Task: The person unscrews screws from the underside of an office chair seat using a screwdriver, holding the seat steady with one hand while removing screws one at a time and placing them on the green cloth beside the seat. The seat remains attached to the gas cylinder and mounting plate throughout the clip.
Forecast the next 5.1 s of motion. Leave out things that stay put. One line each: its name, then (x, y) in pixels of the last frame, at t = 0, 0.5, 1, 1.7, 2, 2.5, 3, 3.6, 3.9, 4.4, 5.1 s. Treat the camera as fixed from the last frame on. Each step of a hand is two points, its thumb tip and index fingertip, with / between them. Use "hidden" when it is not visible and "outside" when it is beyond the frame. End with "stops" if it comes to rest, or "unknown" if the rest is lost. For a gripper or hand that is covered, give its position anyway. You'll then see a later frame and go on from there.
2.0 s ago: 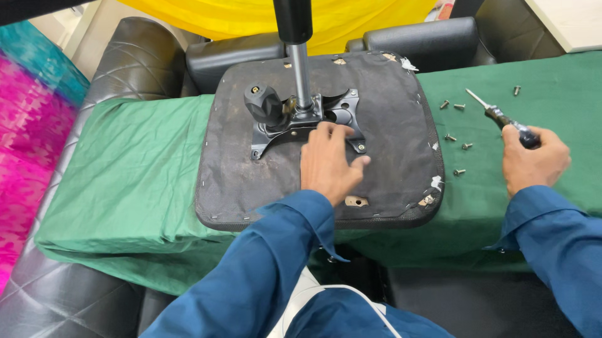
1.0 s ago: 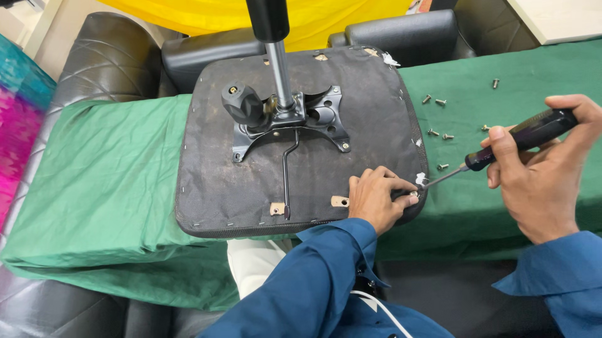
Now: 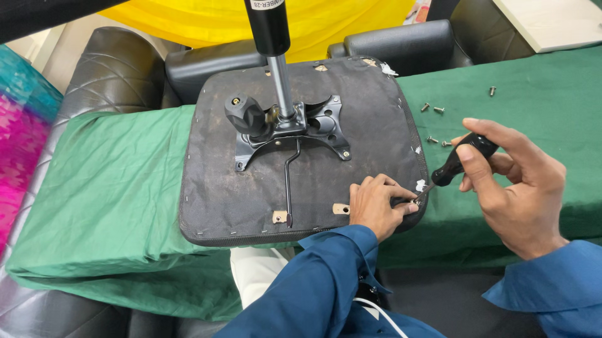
left hand: (415, 208)/(413, 197) (415, 208)/(414, 196) (412, 205)/(414, 198) (413, 207)/(412, 198) (415, 210)/(412, 197) (414, 209)/(411, 197) (412, 209)/(413, 194) (409, 217)/(412, 198) (406, 228)/(410, 199) (402, 233)/(409, 197) (401, 231)/(408, 197)
right hand: (463, 151)/(469, 123) (472, 161)/(476, 121) (472, 160)/(473, 126) (471, 149)/(472, 116) (467, 148)/(467, 121) (468, 141)/(470, 115) (460, 144)/(462, 117) (474, 141)/(470, 114) (471, 143)/(470, 116) (460, 143)/(462, 112) (462, 142)/(467, 116)

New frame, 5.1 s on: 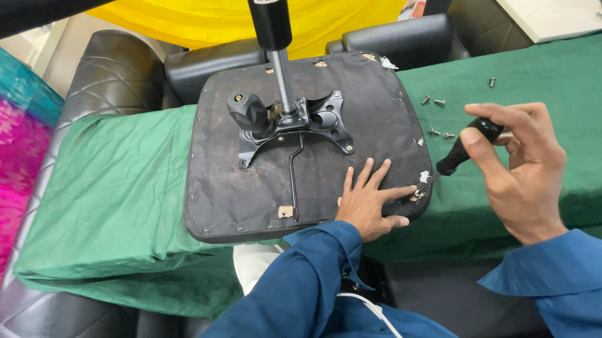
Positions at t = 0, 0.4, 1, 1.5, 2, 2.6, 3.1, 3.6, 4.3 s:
right hand: (467, 133)/(472, 106) (459, 133)/(467, 112) (462, 138)/(470, 113) (464, 136)/(471, 114) (471, 133)/(468, 105) (467, 134)/(468, 104) (474, 136)/(476, 103) (477, 137)/(473, 101) (455, 139)/(458, 110)

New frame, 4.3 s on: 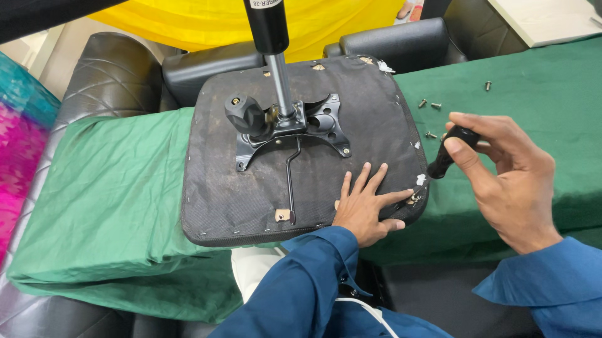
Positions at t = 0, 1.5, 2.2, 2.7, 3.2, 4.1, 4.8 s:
right hand: (452, 145)/(455, 116) (485, 135)/(474, 104) (493, 136)/(470, 108) (487, 133)/(476, 107) (468, 132)/(471, 112) (471, 136)/(470, 105) (472, 132)/(470, 106)

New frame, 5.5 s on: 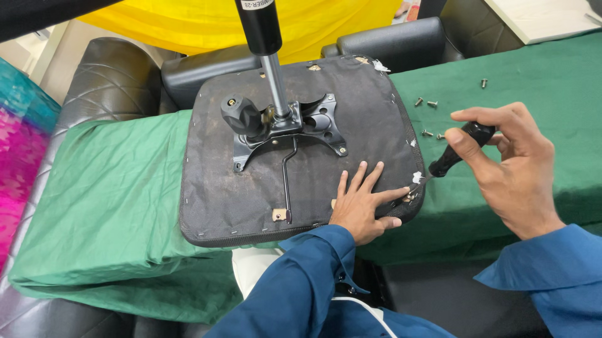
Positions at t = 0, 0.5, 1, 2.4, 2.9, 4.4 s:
right hand: (453, 135)/(458, 114) (459, 135)/(461, 111) (468, 137)/(465, 101) (464, 135)/(460, 112) (469, 141)/(464, 106) (472, 136)/(466, 109)

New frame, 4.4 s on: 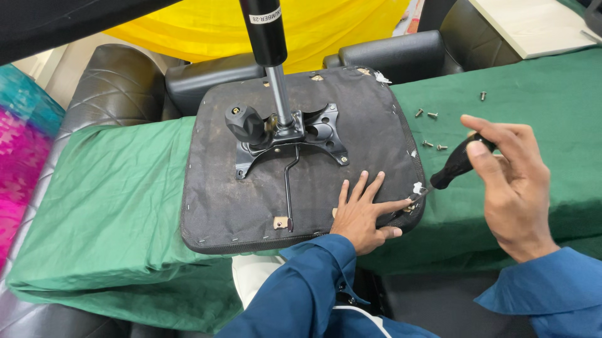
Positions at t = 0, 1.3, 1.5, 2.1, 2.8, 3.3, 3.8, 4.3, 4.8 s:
left hand: (401, 235)/(409, 203) (400, 235)/(409, 203) (400, 236)/(409, 203) (399, 235)/(409, 203) (400, 235)/(408, 203) (399, 234)/(407, 200) (399, 234)/(407, 199) (399, 234)/(408, 199) (399, 234)/(402, 188)
right hand: (472, 149)/(467, 123) (474, 150)/(466, 117) (454, 153)/(456, 128) (450, 154)/(451, 131) (452, 152)/(457, 129) (456, 148)/(454, 122) (440, 151)/(451, 129) (449, 147)/(459, 116) (466, 136)/(484, 114)

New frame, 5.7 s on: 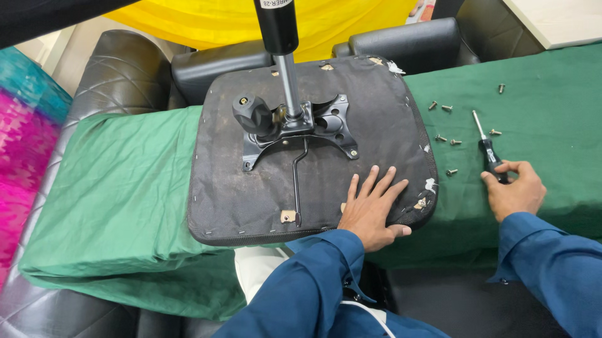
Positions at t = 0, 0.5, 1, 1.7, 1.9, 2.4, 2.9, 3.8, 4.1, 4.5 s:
black-handled screwdriver: (487, 149) (485, 152) (485, 152) (485, 152) (485, 152) (484, 153) (500, 148) (396, 151) (378, 164) (378, 169)
small silver screw: (451, 172) (455, 172) (425, 148) (355, 206) (352, 208) (355, 210) (357, 211) (354, 211) stops
left hand: (408, 234)/(404, 182) (409, 236)/(402, 180) (379, 221)/(364, 178) (352, 216)/(348, 205) (351, 214)/(347, 208) (352, 213)/(349, 209) (353, 215)/(350, 211) (352, 215)/(347, 211) stops
right hand: (487, 175)/(500, 175) (447, 173)/(458, 165) (429, 151)/(429, 145) (358, 205)/(353, 201) (357, 206)/(356, 204) (484, 170)/(507, 159) (510, 160)/(519, 166) (412, 119)/(423, 90) (388, 137)/(395, 108) (386, 148)/(391, 114)

